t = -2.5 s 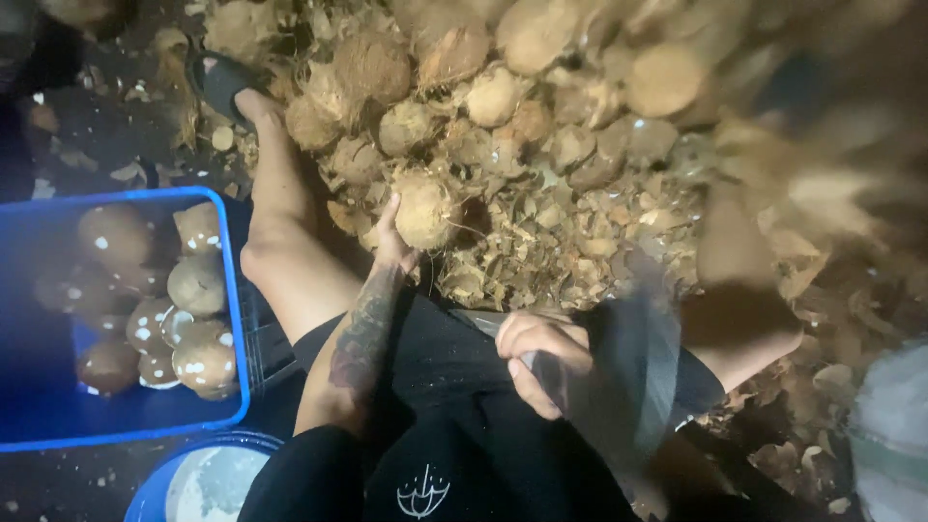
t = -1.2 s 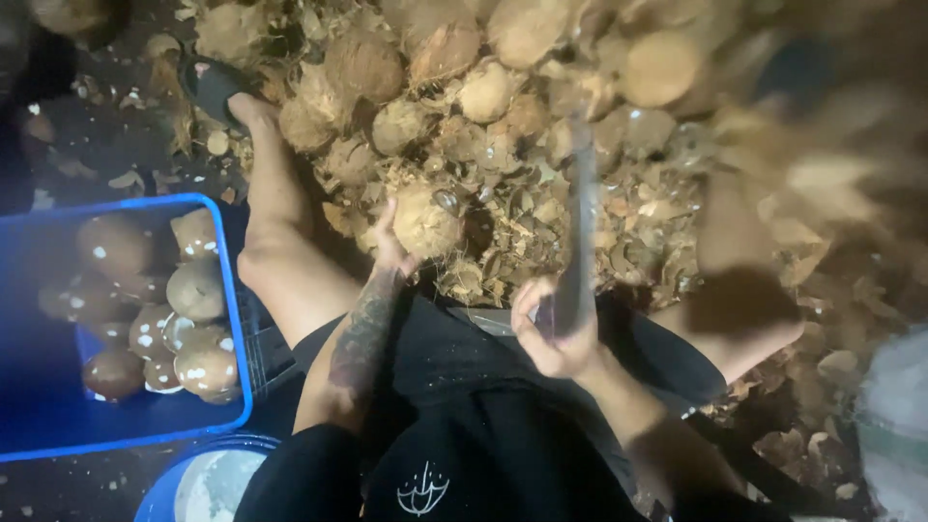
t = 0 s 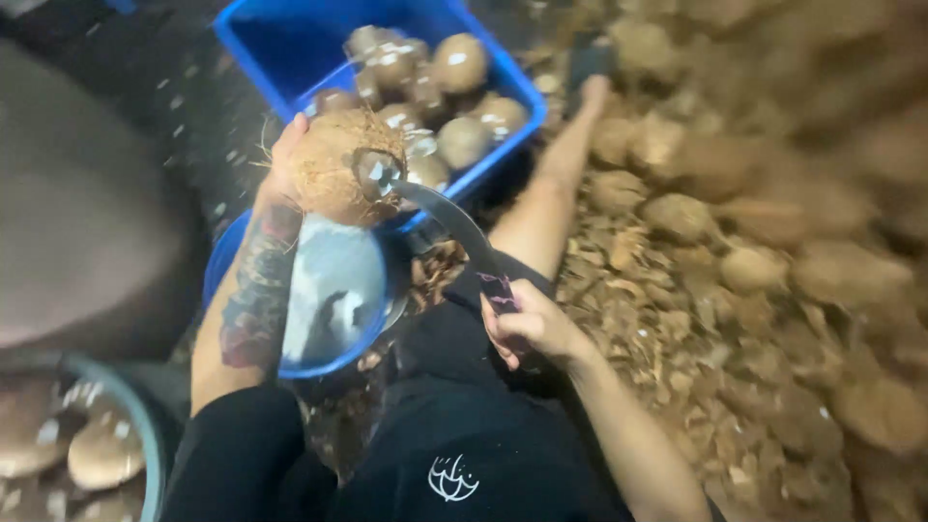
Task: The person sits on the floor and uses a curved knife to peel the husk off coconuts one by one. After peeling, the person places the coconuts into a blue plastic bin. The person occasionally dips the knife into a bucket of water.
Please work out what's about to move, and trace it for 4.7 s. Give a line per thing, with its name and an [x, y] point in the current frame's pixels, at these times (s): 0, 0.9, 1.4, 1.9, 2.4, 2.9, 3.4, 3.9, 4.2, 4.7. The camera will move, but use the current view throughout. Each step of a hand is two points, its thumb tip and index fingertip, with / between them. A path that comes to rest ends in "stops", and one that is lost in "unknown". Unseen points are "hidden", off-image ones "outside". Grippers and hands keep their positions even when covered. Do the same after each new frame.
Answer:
brown coconut: [348, 167] [278, 247] [277, 248] [278, 250] [280, 251] [279, 252] [278, 251] [277, 253] [279, 255] [274, 229]
curved knife: [467, 236] [398, 271] [397, 271] [398, 272] [397, 271] [396, 270] [396, 269] [396, 269] [395, 272] [420, 257]
left hand: [314, 93]/[372, 123] [280, 202]/[296, 224] [281, 202]/[294, 217] [281, 203]/[291, 218] [284, 205]/[287, 219] [283, 203]/[288, 219] [284, 203]/[287, 223] [284, 203]/[289, 220] [285, 204]/[285, 225] [255, 176]/[293, 195]
right hand: [490, 335]/[498, 341] [423, 336]/[432, 338] [421, 335]/[432, 337] [420, 334]/[431, 338] [422, 335]/[431, 337] [420, 336]/[430, 336] [421, 335]/[431, 335] [421, 335]/[430, 334] [421, 336]/[430, 336] [442, 335]/[450, 341]

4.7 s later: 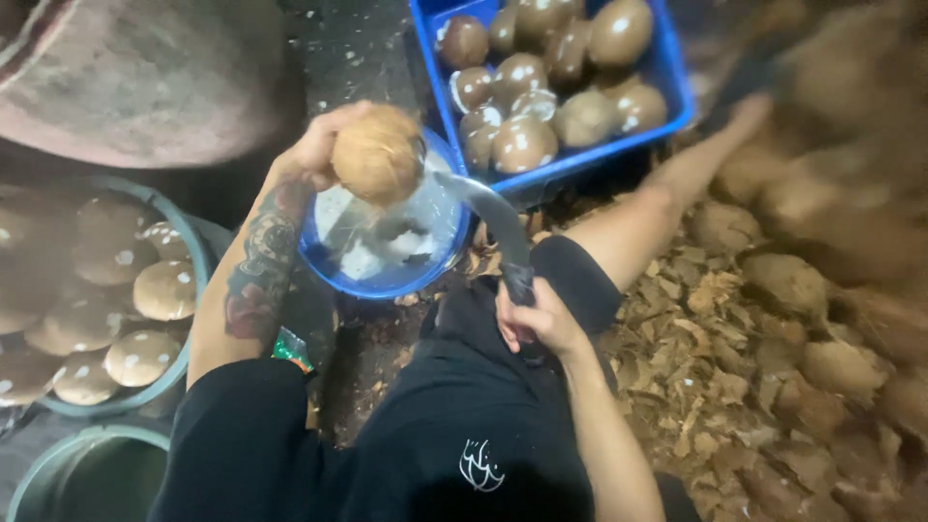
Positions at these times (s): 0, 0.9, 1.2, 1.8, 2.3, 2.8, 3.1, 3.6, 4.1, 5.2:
brown coconut: [377, 155] [702, 315] [700, 309] [665, 319] [702, 320] [671, 321] [686, 310] [669, 318] [683, 319] [704, 321]
curved knife: [505, 232] outside [687, 403] [713, 414] [687, 420] [656, 410] [807, 471] [714, 420] [676, 379] hidden
left hand: [379, 96]/[405, 127] [733, 292]/[724, 308] [726, 280]/[721, 298] [691, 306]/[692, 292] [732, 288]/[747, 302] [717, 309]/[716, 304] [722, 279]/[724, 306] [705, 311]/[710, 300] [723, 315]/[729, 310] [750, 285]/[731, 318]
right hand: [498, 316]/[504, 325] [663, 439]/[656, 446] [625, 427]/[625, 436] [643, 428]/[635, 443] [633, 424]/[621, 433] [620, 408]/[604, 429] [680, 450]/[683, 461] [646, 420]/[653, 439] [612, 403]/[606, 418] [629, 415]/[619, 418]

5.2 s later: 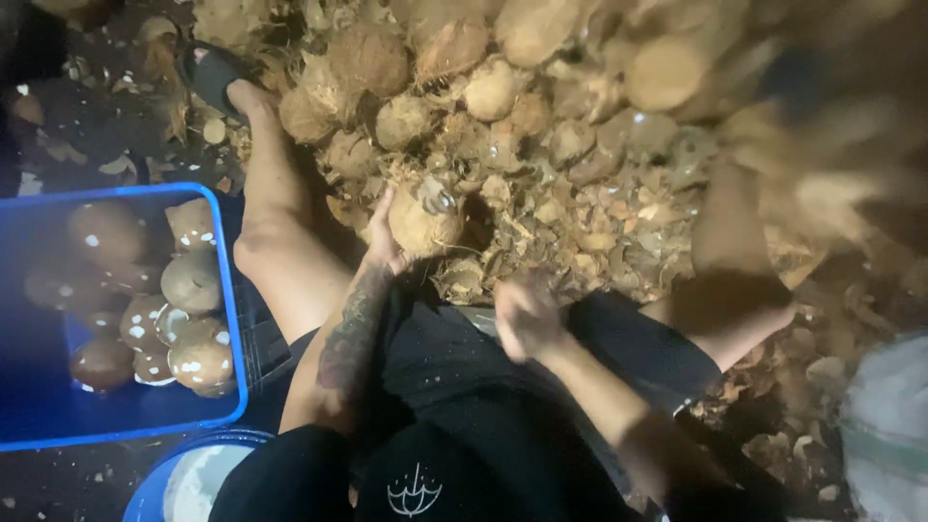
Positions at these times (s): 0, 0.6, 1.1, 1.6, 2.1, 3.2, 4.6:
brown coconut: [425, 218] [419, 218] [425, 213] [431, 231] [418, 236] [434, 228] [422, 228]
curved knife: hidden [475, 264] [509, 251] [560, 232] [510, 279] [506, 288] [527, 264]
right hand: [494, 316]/[496, 324] [488, 309]/[492, 298] [473, 322]/[469, 318] [523, 322]/[531, 329] [511, 329]/[515, 345] [501, 323]/[503, 328] [512, 323]/[519, 323]

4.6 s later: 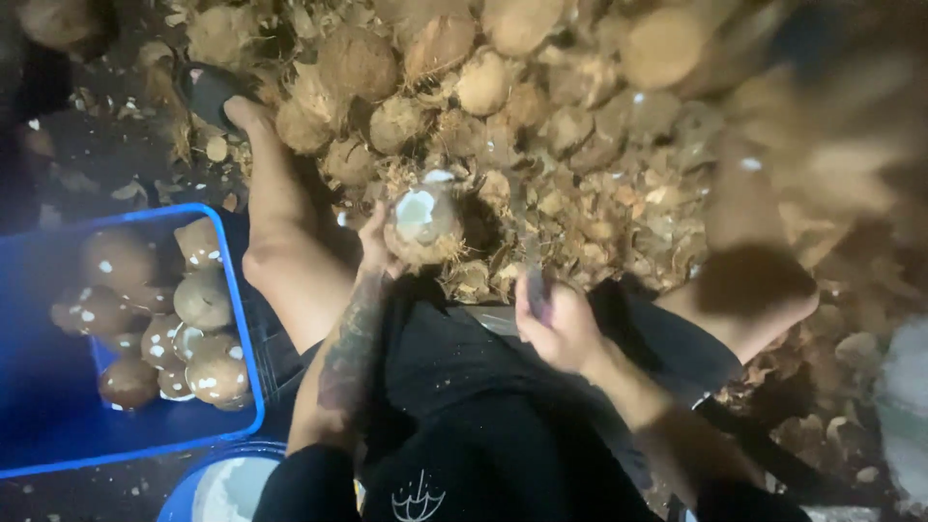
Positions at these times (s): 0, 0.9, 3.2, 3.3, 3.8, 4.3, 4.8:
curved knife: [529, 254] [483, 259] [518, 258] [522, 249] [498, 271] [500, 282] [480, 253]
right hand: [518, 316]/[526, 315] [494, 298]/[502, 302] [521, 321]/[523, 321] [522, 323]/[525, 326] [510, 331]/[520, 343] [507, 314]/[511, 323] [502, 307]/[503, 291]

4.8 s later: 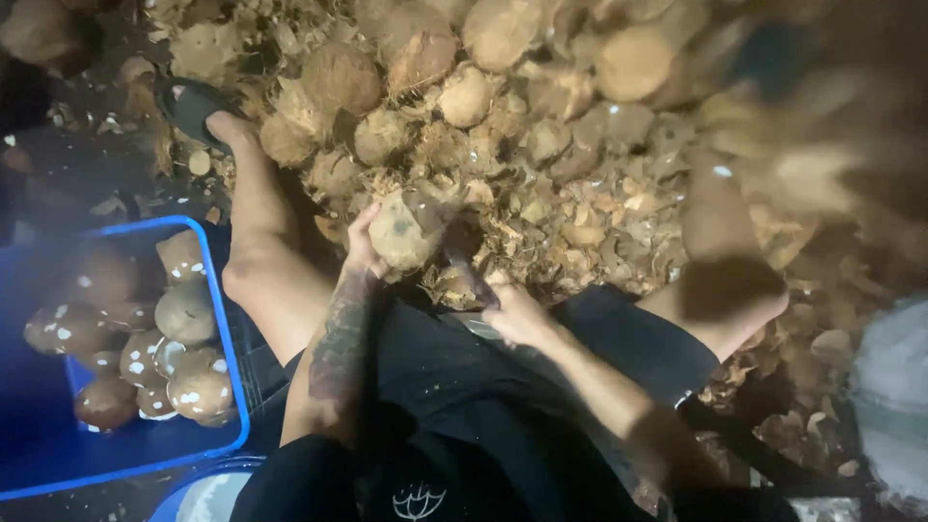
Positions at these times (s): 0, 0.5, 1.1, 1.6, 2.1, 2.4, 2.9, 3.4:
brown coconut: [406, 229] [411, 225] [400, 236] [402, 228] [408, 227] [427, 249] [433, 251] [416, 233]
curved knife: [464, 265] [484, 258] [570, 246] [573, 343] [633, 356] [480, 271] [496, 285] [480, 265]
left hand: [373, 199]/[405, 200] [378, 203]/[408, 204] [368, 207]/[396, 203] [368, 210]/[391, 204] [371, 201]/[402, 198] [401, 222]/[414, 217] [413, 199]/[438, 215] [397, 219]/[413, 195]
right hand: [487, 317]/[487, 302] [480, 321]/[491, 337] [502, 335]/[518, 337] [488, 331]/[486, 310] [492, 325]/[499, 341] [489, 332]/[500, 342] [503, 321]/[516, 341] [504, 314]/[509, 322]

